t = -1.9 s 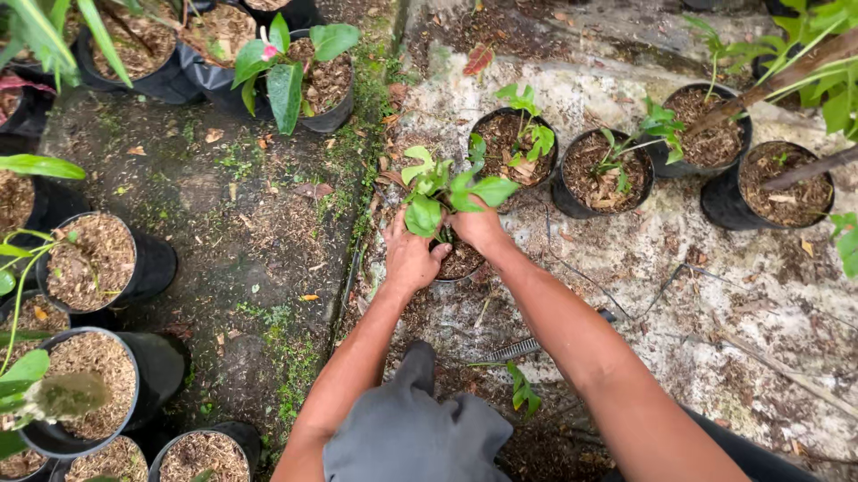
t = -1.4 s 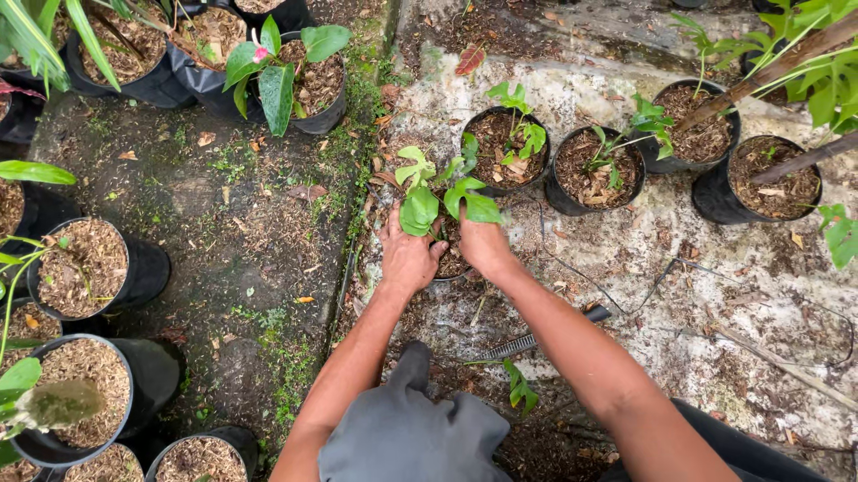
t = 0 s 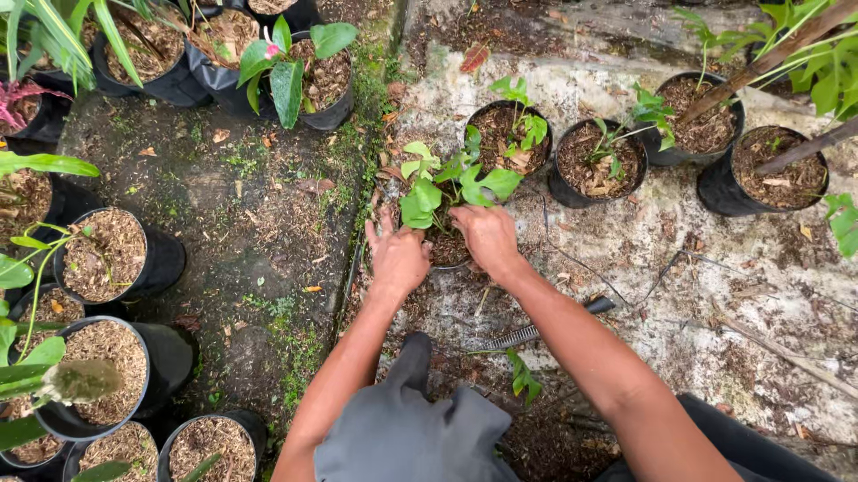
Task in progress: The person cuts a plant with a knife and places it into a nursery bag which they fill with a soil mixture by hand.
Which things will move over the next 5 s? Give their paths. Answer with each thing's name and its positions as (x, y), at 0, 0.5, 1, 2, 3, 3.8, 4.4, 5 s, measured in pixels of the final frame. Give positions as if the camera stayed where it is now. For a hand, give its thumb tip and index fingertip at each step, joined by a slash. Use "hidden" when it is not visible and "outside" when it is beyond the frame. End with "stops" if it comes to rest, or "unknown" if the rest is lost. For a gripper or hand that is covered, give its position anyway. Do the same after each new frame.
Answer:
small black pot with broad-leaved green plant: (442, 233) (442, 233) (443, 235) (560, 247) (675, 211) stops
serrated knife with black handle: (534, 332) (534, 332) (534, 332) (534, 332) (576, 307) hidden hidden (706, 297)
left hand: (425, 247)/(422, 230) (423, 252)/(418, 236) (438, 239)/(430, 224) (520, 266)/(525, 224) (534, 214)/(536, 207) (629, 286)/(624, 281) outside outside
right hand: (455, 217)/(450, 208) (492, 218)/(515, 190) (458, 220)/(473, 191) (615, 254)/(612, 254) (634, 315)/(631, 301) outside outside outside

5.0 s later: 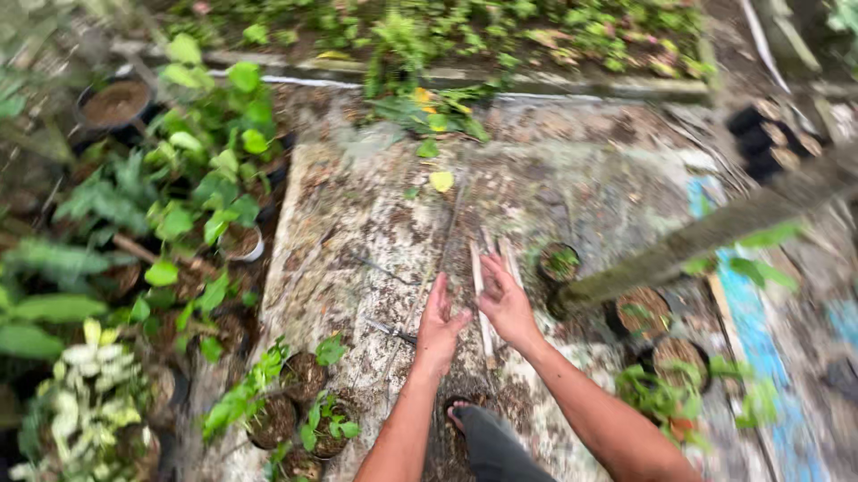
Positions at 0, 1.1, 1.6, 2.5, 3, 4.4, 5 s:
left hand: (464, 313)/(444, 279) (698, 430)/(702, 408) outside outside outside (819, 242)/(797, 230) (840, 222)/(826, 215)
right hand: (474, 300)/(480, 258) outside outside outside outside (851, 246)/(845, 235) outside

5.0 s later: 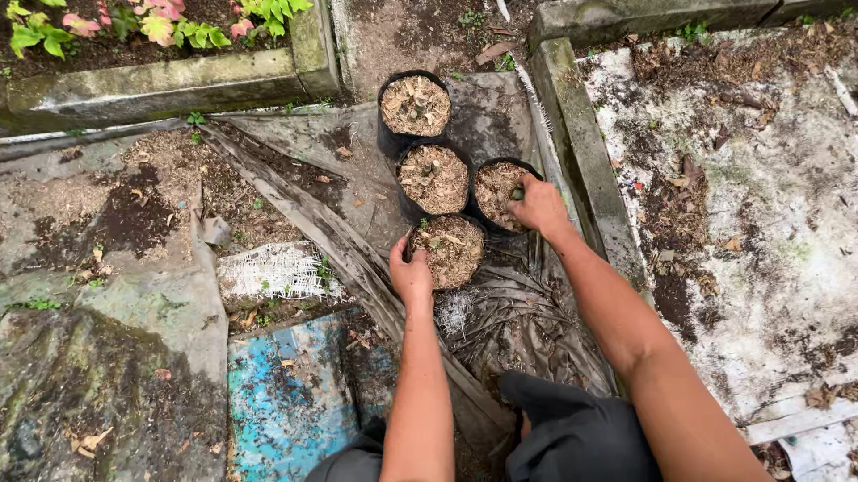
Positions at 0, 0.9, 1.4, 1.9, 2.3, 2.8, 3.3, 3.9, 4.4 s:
black nursery bag of soil with a stubby sprout: (505, 195) (505, 195) (505, 195) (499, 161) (500, 180) (481, 196) (446, 189) (428, 180) (428, 180)
short thick stem cutting: (430, 171) (430, 171) (430, 171) (430, 171) (430, 171) (430, 171) (430, 171) (318, 137) (326, 126)
left hand: (423, 251)/(404, 239) (431, 229)/(421, 217) (427, 227)/(416, 204) (418, 225)/(404, 207) (438, 222)/(414, 198) (493, 246)/(442, 217) (475, 219)/(406, 192) (331, 186)/(308, 175) (344, 173)/(320, 153)
right hand: (509, 205)/(520, 186) (503, 163)/(511, 148) (536, 110)/(537, 105) (509, 163)/(521, 163) (516, 186)/(531, 185) (492, 198)/(505, 203) (425, 164)/(424, 160) (336, 148)/(336, 137) (351, 137)/(352, 128)

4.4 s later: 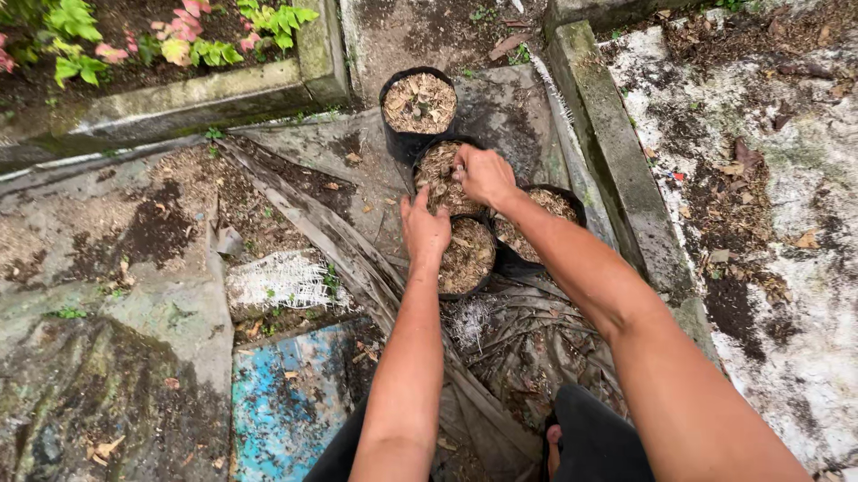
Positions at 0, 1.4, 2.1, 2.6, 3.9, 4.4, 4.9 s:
black nursery bag of fine soil mix: (449, 178) (449, 178) (449, 178) (489, 194) hidden hidden hidden
black nursery bag of soil with wood chips and a tiny weed: (460, 256) (460, 256) (460, 256) (450, 266) (139, 372) outside outside
short thick stem cutting: (454, 169) (488, 176) (697, 178) (674, 205) hidden hidden hidden
left hand: (444, 208)/(426, 184) (462, 211)/(454, 179) (459, 202)/(454, 202) (435, 229)/(440, 220) outside outside unknown
right hand: (459, 174)/(462, 165) (497, 154)/(498, 145) (703, 147)/(719, 141) (476, 208)/(476, 196) (172, 307)/(213, 319) outside outside

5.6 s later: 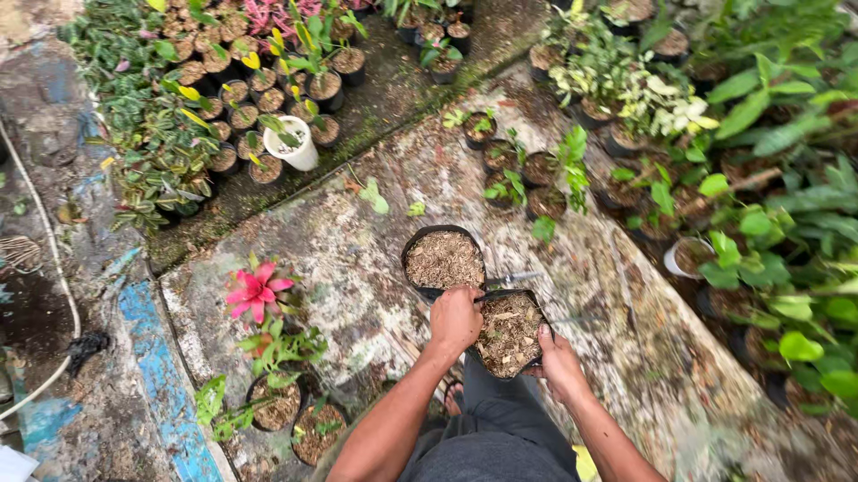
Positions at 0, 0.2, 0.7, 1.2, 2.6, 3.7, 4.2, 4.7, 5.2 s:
black nursery bag of fine soil mix: (444, 262) (433, 177) (393, 54) (381, 36) (431, 131) (434, 146) stops
black nursery bag of soil with wood chips and a tiny weed: (508, 333) (492, 251) (430, 131) (375, 93) (364, 78) stops
left hand: (472, 306)/(475, 296) (460, 222)/(465, 215) (407, 98)/(413, 94) (373, 69)/(377, 69) (418, 130)/(426, 130) (421, 141)/(431, 146) (431, 153)/(441, 153) (440, 156)/(449, 152) (433, 163)/(446, 157)
right hand: (545, 327)/(528, 335) (524, 245)/(509, 260) (451, 133)/(444, 144) (380, 101)/(379, 101) (429, 160)/(452, 162) (462, 160)/(464, 163) (466, 173)/(454, 159) (435, 166)/(448, 151) (423, 160)/(441, 151)

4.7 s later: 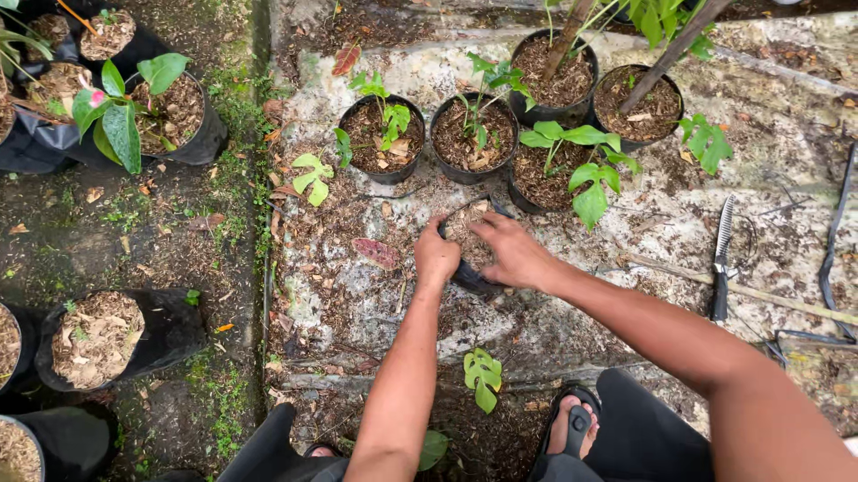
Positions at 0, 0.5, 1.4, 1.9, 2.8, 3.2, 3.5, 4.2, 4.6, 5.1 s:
small black pot with broad-leaved green plant: (550, 173) (550, 173) (550, 173) (550, 173) (550, 173) (551, 173) (500, 218) (451, 243) (443, 238) (455, 235)
black nursery bag of fine soil mix: (473, 244) (483, 247) (480, 262) (485, 258) (602, 271) (598, 278) stops
left hand: (451, 242)/(444, 216) (457, 265)/(440, 225) (458, 252)/(422, 226) (467, 246)/(418, 239) (562, 288)/(544, 262) (521, 278)/(517, 263) (471, 254)/(464, 239) (447, 241)/(435, 222) (463, 239)/(449, 215) (456, 214)/(430, 185)
right hand: (486, 271)/(470, 221) (464, 292)/(455, 237) (505, 232)/(511, 193) (513, 253)/(517, 218) (616, 263)/(598, 245) (583, 192)/(579, 183) (546, 221)/(539, 214) (481, 237)/(470, 213) (469, 231)/(461, 210) (531, 219)/(527, 208)

